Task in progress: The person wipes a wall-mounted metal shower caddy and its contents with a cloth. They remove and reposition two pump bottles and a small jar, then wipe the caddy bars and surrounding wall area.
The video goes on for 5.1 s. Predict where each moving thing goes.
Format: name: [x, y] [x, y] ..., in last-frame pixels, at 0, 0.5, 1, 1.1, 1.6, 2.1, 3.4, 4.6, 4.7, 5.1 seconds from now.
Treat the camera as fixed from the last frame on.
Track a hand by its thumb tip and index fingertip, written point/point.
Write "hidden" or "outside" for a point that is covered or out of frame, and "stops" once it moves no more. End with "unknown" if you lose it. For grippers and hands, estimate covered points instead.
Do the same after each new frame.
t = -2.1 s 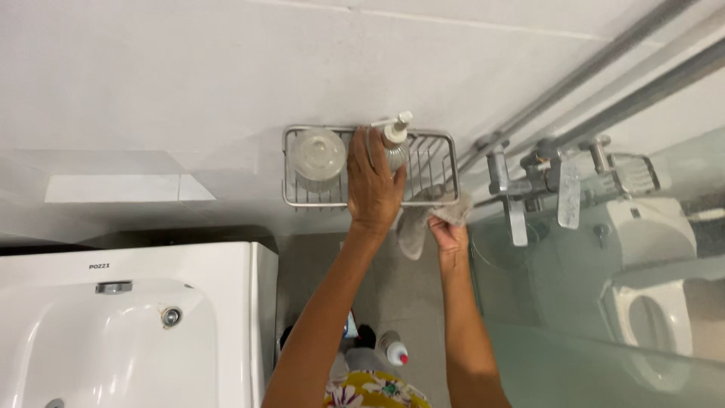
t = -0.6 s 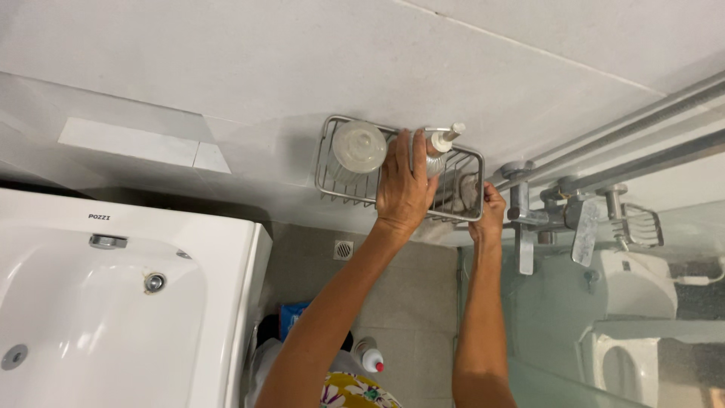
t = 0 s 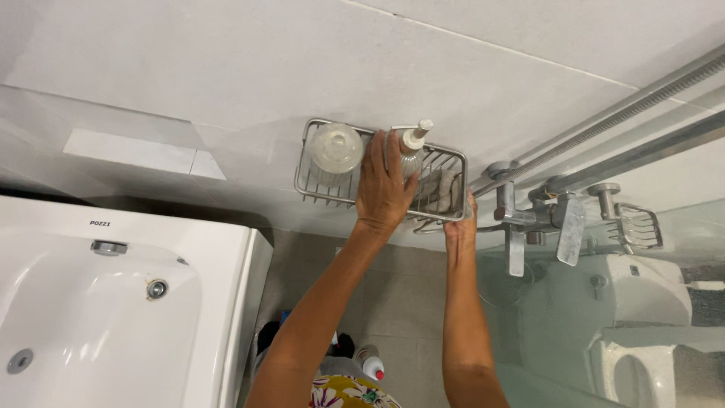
grey cloth: [439, 193] [441, 201] [436, 197] [438, 200] [438, 198] [437, 195] [435, 198] [448, 256] [470, 233] [437, 201]
right hand: [459, 188]/[458, 182] [456, 188]/[458, 186] [460, 193]/[462, 188] [461, 195]/[464, 187] [462, 187]/[460, 184] [463, 188]/[461, 183] [449, 199]/[450, 194] [495, 207]/[506, 208] [517, 186]/[530, 187] [409, 178]/[409, 160]

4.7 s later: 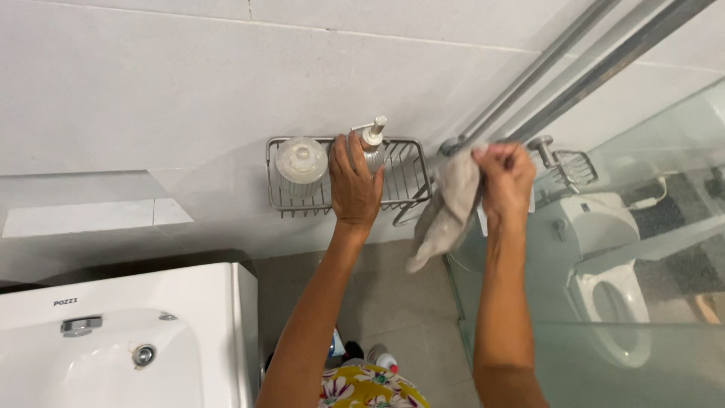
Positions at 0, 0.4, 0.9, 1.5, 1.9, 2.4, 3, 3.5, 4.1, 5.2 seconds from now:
grey cloth: [447, 207] [412, 189] [423, 174] [429, 133] [397, 185] [392, 175] [431, 178] [522, 230] [408, 198] [407, 241]
right hand: [475, 155]/[486, 153] [381, 174]/[376, 159] [446, 123]/[449, 131] [483, 108]/[476, 91] [389, 200]/[384, 163] [385, 178]/[385, 155] [450, 177]/[452, 163] [587, 202]/[559, 206] [431, 178]/[424, 172] [429, 220]/[426, 221]

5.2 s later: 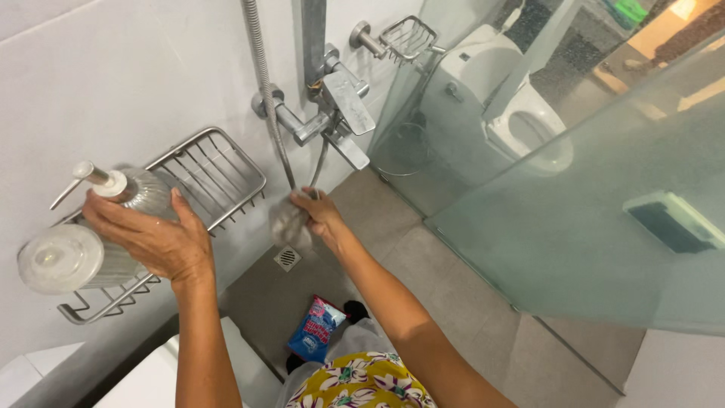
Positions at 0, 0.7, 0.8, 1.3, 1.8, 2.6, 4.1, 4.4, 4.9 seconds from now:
grey cloth: [291, 223] [297, 244] [291, 247] [301, 226] [417, 198] [278, 196] [250, 162] [279, 184] [276, 167]
ribbed glass pump bottle: [138, 193] [135, 189] [128, 188] [120, 189] [117, 184] [143, 189] [142, 181] stops
left hand: [179, 197]/[97, 196] [175, 187]/[92, 191] [170, 189]/[85, 193] [165, 190]/[73, 192] [166, 188]/[75, 190] [174, 188]/[94, 189] [178, 185]/[96, 186] stops
right hand: [297, 190]/[298, 190] [304, 219]/[303, 223] [301, 215]/[303, 217] [343, 180]/[341, 191] [340, 195]/[338, 203] [245, 186]/[246, 169] [253, 144]/[237, 137] [275, 161]/[259, 159] [263, 150]/[260, 138]

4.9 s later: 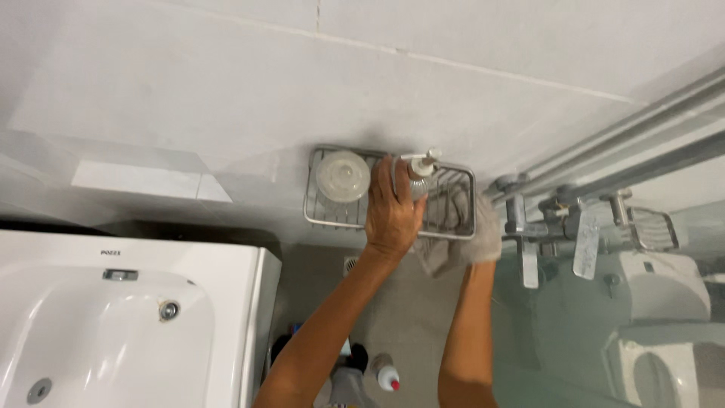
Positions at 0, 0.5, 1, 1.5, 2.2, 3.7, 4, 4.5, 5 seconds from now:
grey cloth: [459, 227] [446, 225] [454, 227] [490, 273] [481, 234] [484, 218] [540, 300] [558, 330] [437, 202]
ribbed glass pump bottle: [418, 179] [410, 183] [412, 183] [410, 185] [408, 183] [402, 187] [419, 191] [469, 203] [343, 244]
left hand: [426, 200]/[398, 164] [419, 199]/[392, 164] [421, 200]/[394, 165] [419, 203]/[393, 166] [419, 205]/[393, 167] [421, 203]/[388, 167] [439, 209]/[411, 170] [485, 223]/[465, 180] [370, 261]/[328, 216]
right hand: [465, 209]/[468, 199] [453, 204]/[451, 197] [450, 205]/[454, 198] [458, 253]/[466, 247] [460, 217]/[467, 216] [468, 212]/[469, 205] [561, 283]/[561, 276] [535, 281]/[535, 274] [421, 206]/[418, 199]

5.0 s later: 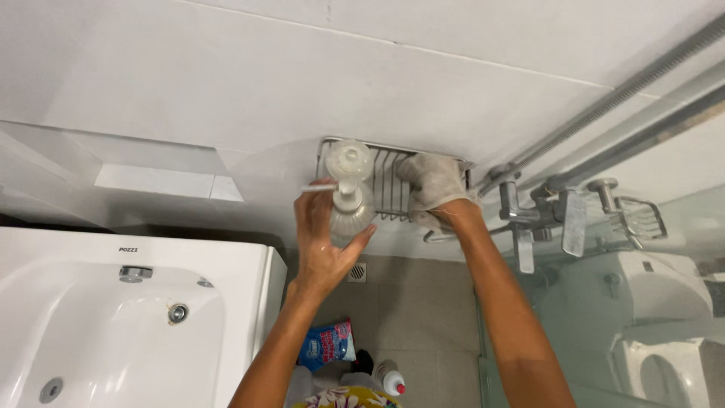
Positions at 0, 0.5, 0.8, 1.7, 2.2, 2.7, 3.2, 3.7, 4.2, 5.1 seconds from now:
grey cloth: [436, 184] [420, 187] [416, 182] [402, 187] [413, 172] [428, 178] [404, 178] [484, 193] [497, 271] [461, 242]
ribbed glass pump bottle: [350, 212] [322, 217] [327, 216] [337, 224] [335, 215] [331, 218] [337, 222] [338, 222] [428, 166] [459, 171]
left hand: [374, 230]/[337, 185] [339, 237]/[301, 195] [343, 236]/[308, 194] [349, 244]/[316, 198] [350, 240]/[316, 193] [349, 241]/[316, 192] [353, 245]/[321, 198] [358, 250]/[327, 201] [452, 196]/[428, 142] [479, 193]/[466, 149]
right hand: [421, 187]/[418, 180] [403, 203]/[398, 174] [395, 198]/[393, 178] [373, 189]/[374, 177] [390, 184]/[386, 170] [405, 188]/[408, 177] [375, 187]/[381, 175] [472, 187]/[472, 180] [515, 237]/[504, 236] [470, 209]/[455, 203]

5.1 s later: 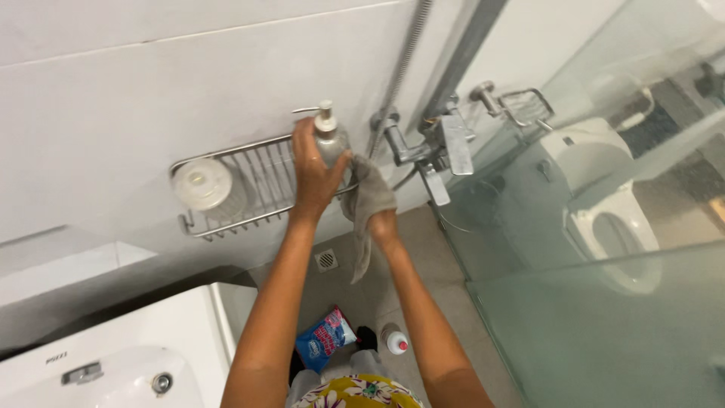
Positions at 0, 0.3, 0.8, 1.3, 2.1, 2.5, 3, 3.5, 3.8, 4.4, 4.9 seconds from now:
grey cloth: [369, 204] [366, 179] [361, 206] [366, 220] [349, 221] [331, 226] [315, 234] [323, 225] [307, 232] [341, 219] [377, 201]
small lidded glass jar: [206, 186] [206, 186] [206, 186] [223, 185] [253, 173] [244, 177] [248, 175] [252, 176] [254, 175] [249, 174] [277, 161]
left hand: [352, 154]/[315, 118] [353, 154]/[317, 119] [358, 153]/[319, 117] [261, 190]/[198, 161] [267, 192]/[228, 161] [258, 194]/[216, 162] [260, 193]/[212, 159] [261, 190]/[212, 158] [265, 189]/[214, 157] [263, 190]/[216, 155] [287, 176]/[249, 142]
right hand: [359, 170]/[348, 170] [362, 166]/[352, 154] [361, 184]/[354, 173] [377, 198]/[375, 185] [343, 201]/[339, 186] [326, 209]/[323, 193] [308, 227]/[312, 206] [325, 219]/[331, 198] [305, 225]/[311, 204] [348, 205]/[353, 187] [381, 185]/[378, 168]

